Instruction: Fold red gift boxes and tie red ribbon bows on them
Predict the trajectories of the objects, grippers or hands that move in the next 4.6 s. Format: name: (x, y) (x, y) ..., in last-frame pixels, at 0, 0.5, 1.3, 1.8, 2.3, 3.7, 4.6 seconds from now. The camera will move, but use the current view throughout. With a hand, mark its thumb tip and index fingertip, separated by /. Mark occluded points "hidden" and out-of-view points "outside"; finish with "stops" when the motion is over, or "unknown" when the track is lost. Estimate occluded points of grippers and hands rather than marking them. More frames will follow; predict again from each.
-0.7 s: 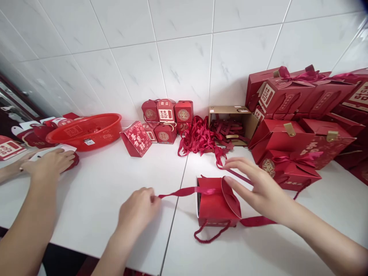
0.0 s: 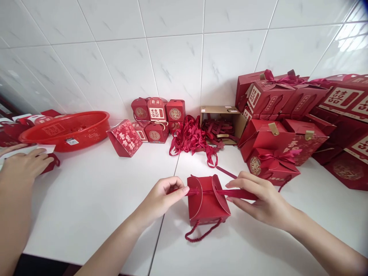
red gift box with red cord handles: (208, 200) (206, 198) (207, 199) (210, 203) (216, 225) (208, 209) (205, 201)
red satin ribbon: (212, 192) (207, 191) (204, 188) (210, 189) (214, 197) (209, 168) (205, 191)
left hand: (190, 186)/(183, 198) (188, 185)/(183, 197) (164, 192)/(163, 184) (146, 169)/(147, 175) (188, 120)/(184, 139) (164, 182)/(169, 171) (194, 192)/(187, 189)
right hand: (231, 197)/(226, 192) (223, 186)/(236, 204) (243, 179)/(244, 181) (270, 162)/(264, 157) (260, 116)/(249, 135) (269, 163)/(258, 162) (212, 199)/(214, 182)

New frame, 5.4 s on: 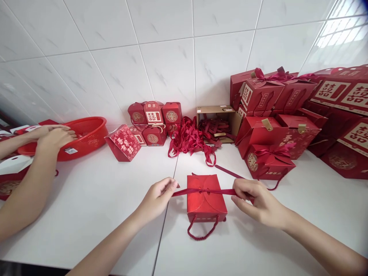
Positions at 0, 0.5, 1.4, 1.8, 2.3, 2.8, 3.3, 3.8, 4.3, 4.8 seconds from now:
red gift box with red cord handles: (206, 198) (210, 205) (208, 205) (208, 206) (202, 208) (204, 208) (203, 208) (203, 208) (354, 166) (308, 157)
red satin ribbon: (204, 191) (208, 190) (208, 197) (207, 198) (193, 196) (192, 196) (192, 196) (190, 198) (338, 153) (302, 146)
left hand: (178, 183)/(178, 191) (196, 182)/(202, 185) (183, 186)/(187, 190) (180, 184)/(185, 187) (187, 191)/(183, 196) (191, 201)/(189, 204) (190, 201)/(191, 204) (184, 201)/(187, 205) unknown
right hand: (232, 196)/(249, 203) (220, 183)/(222, 194) (237, 211)/(243, 217) (234, 212)/(243, 224) (203, 197)/(203, 192) (207, 196)/(203, 201) (208, 197)/(204, 202) (204, 202)/(203, 199) (348, 187)/(328, 137) (298, 159)/(295, 132)

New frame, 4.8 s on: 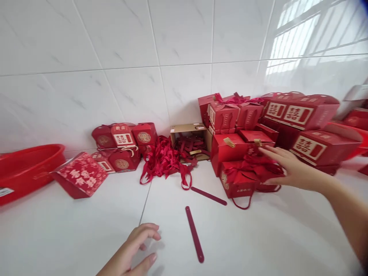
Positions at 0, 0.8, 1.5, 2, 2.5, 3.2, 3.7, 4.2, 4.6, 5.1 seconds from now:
red gift box with red cord handles: (268, 175) (262, 184) stops
red satin ribbon: (263, 163) (262, 172) stops
red gift box with gold emblem: (145, 134) (145, 134) (145, 134) (144, 133) (155, 211) (164, 247) (148, 252) (154, 250) (153, 260) (163, 260)
red satin ribbon: hidden (158, 214) (180, 188) (204, 188) (238, 188) (212, 251) (184, 261) (156, 234) (156, 266) outside
right hand: (263, 176)/(256, 150) (159, 194)/(155, 204) (185, 145)/(182, 147) unknown

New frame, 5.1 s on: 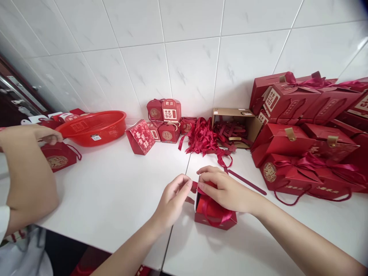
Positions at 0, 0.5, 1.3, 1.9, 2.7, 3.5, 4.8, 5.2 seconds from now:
red gift box with gold emblem: (214, 209) (215, 202) (217, 201) (215, 203) (223, 203) (241, 219) (249, 235) (242, 227)
red satin ribbon: (214, 217) (215, 191) (218, 191) (215, 192) (219, 191) (234, 196) (243, 170) (232, 169)
left hand: (193, 181)/(194, 190) (179, 180)/(179, 181) (184, 186)/(185, 197) (186, 208)/(185, 217) (174, 192)/(175, 183) (176, 137)/(182, 135) (247, 144)/(232, 117) (224, 144)/(224, 129)
right hand: (198, 183)/(200, 194) (235, 195)/(237, 194) (243, 193)/(249, 209) (241, 202)/(235, 191) (263, 183)/(259, 177) (311, 136)/(293, 138) (252, 147)/(234, 146) (254, 156)/(231, 157)

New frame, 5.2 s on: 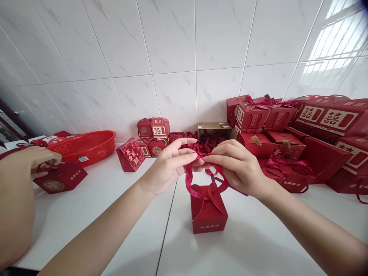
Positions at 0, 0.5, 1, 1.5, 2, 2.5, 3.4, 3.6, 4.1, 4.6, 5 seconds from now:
red gift box with gold emblem: (208, 209) (208, 208) (209, 208) (210, 207) (210, 206) (215, 210) (209, 213) (208, 213) (210, 214) (269, 163) (268, 154)
red satin ribbon: (204, 170) (207, 181) (208, 196) (209, 198) (209, 197) (212, 193) (208, 205) (208, 203) (210, 205) (273, 149) (272, 143)
left hand: (197, 153)/(198, 142) (163, 176)/(164, 167) (183, 196)/(181, 195) (202, 197)/(193, 199) (188, 206)/(187, 210) (204, 202)/(215, 196) (194, 195)/(191, 206) (191, 194)/(189, 199) (183, 203)/(184, 179) (180, 194)/(181, 184) (181, 194)/(181, 185)
right hand: (220, 160)/(202, 161) (253, 176)/(245, 172) (240, 190)/(239, 195) (213, 203)/(217, 184) (236, 196)/(244, 207) (209, 200)/(211, 204) (228, 210)/(235, 209) (231, 214)/(237, 211) (226, 214)/(223, 186) (278, 175)/(262, 138) (276, 156)/(260, 135)

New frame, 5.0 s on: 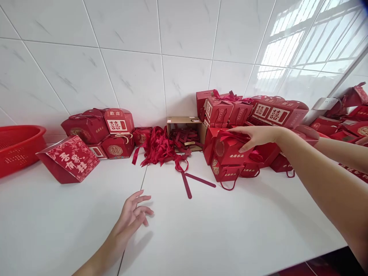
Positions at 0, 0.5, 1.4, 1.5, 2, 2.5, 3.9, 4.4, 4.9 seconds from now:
red gift box with gold rope handles: (118, 146) (118, 146) (120, 161) (120, 171) (164, 206) (162, 207) (170, 206) (168, 208) (167, 207)
red satin ribbon: (181, 164) (181, 164) (181, 164) (181, 164) (178, 162) (197, 192) (214, 228) (209, 231) (190, 209)
dark red flat handle strip: (200, 180) (200, 180) (193, 178) (195, 177) (191, 178) stops
dark red flat handle strip: (186, 185) (186, 185) (194, 184) (199, 183) hidden hidden hidden hidden (192, 192)
left hand: (141, 205)/(144, 192) (139, 195)/(132, 182) (122, 166)/(118, 151) (117, 178)/(117, 161) (143, 226)/(165, 210) (163, 194)/(164, 163) (165, 202)/(172, 190) (167, 193)/(168, 198) (158, 202)/(159, 193)
right hand: (238, 151)/(225, 131) (223, 155)/(227, 124) (196, 195)/(194, 199) (199, 189)/(198, 195) (179, 167)/(179, 171) (180, 171)/(175, 166) (183, 187)/(193, 202) (177, 190)/(185, 200) (204, 139)/(203, 149)

